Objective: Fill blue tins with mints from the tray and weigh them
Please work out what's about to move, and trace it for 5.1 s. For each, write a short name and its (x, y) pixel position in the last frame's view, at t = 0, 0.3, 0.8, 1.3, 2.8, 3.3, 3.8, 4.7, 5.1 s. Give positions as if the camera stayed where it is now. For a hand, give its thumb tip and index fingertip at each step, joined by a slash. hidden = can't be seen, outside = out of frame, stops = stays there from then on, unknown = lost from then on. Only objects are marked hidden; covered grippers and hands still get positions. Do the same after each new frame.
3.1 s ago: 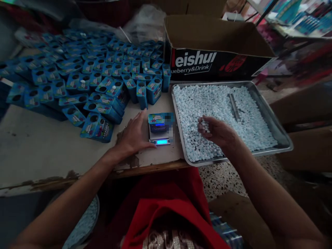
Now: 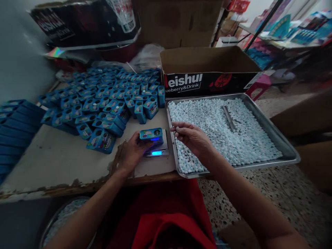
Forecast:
blue mint tin: (140, 112) (140, 112) (140, 112) (140, 112) (150, 129) (156, 136) (156, 136) (154, 136) (150, 135)
right hand: (177, 130)/(175, 125) (168, 124)/(166, 124) (156, 122)/(158, 126) (149, 120)/(151, 126) (151, 128)/(154, 130) (175, 136)/(177, 128) (193, 140)/(192, 139) (167, 129)/(166, 130) (155, 134)/(151, 131)

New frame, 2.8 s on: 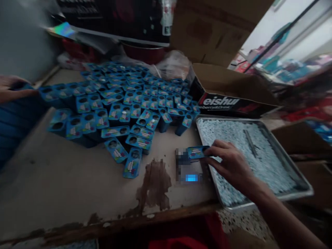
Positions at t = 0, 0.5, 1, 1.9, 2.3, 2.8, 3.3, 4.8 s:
blue mint tin: (197, 154) (198, 161) (198, 161) (199, 162) (204, 165) (207, 166) (206, 164) hidden
right hand: (205, 156)/(206, 158) (225, 165)/(225, 156) (231, 166)/(228, 165) (234, 165)/(227, 163) (217, 167)/(210, 161) (237, 161)/(233, 155) (235, 156)/(226, 153) unknown

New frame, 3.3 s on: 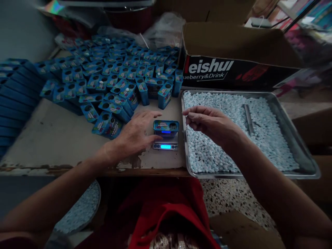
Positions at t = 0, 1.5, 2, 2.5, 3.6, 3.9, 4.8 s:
blue mint tin: (165, 95) hidden (166, 131) (172, 131) (170, 132) (176, 124) (168, 127)

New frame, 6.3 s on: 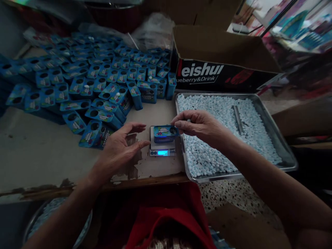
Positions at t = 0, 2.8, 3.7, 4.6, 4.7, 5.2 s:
blue mint tin: (135, 95) (135, 95) (135, 95) (193, 125) (190, 126) (162, 133)
left hand: (151, 140)/(145, 128) (108, 147)/(116, 137) (154, 141)/(147, 120) (192, 128)/(202, 126) (188, 126)/(194, 121) (164, 140)/(156, 127)
right hand: (174, 124)/(172, 128) (212, 133)/(215, 125) (180, 122)/(179, 122) (202, 128)/(199, 124) (201, 127)/(197, 124) (217, 131)/(215, 127)

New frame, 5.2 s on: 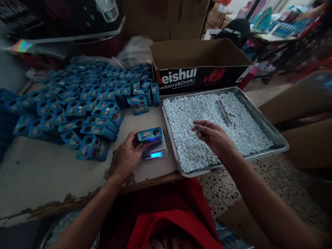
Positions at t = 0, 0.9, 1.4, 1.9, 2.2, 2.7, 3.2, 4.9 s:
blue mint tin: (150, 137) (148, 138) (148, 138) (166, 124) (166, 129) (160, 128) (150, 136) (137, 140)
left hand: (152, 143)/(144, 132) (129, 148)/(117, 131) (145, 143)/(135, 126) (167, 135)/(176, 131) (161, 131)/(165, 124) (159, 133)/(165, 128) (152, 141)/(145, 131) (120, 150)/(115, 138)
right hand: (198, 127)/(196, 123) (178, 124)/(176, 121) (162, 123)/(162, 122) (184, 124)/(179, 125) (184, 126)/(179, 126) (180, 126)/(175, 125) (170, 129)/(167, 126) (148, 131)/(146, 132)

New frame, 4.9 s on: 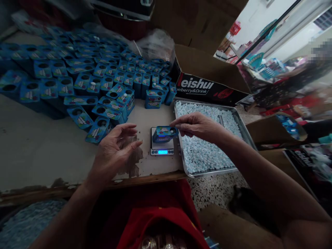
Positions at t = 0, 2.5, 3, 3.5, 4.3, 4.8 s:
blue mint tin: (154, 99) (154, 99) (154, 99) (154, 99) (164, 135) (165, 135)

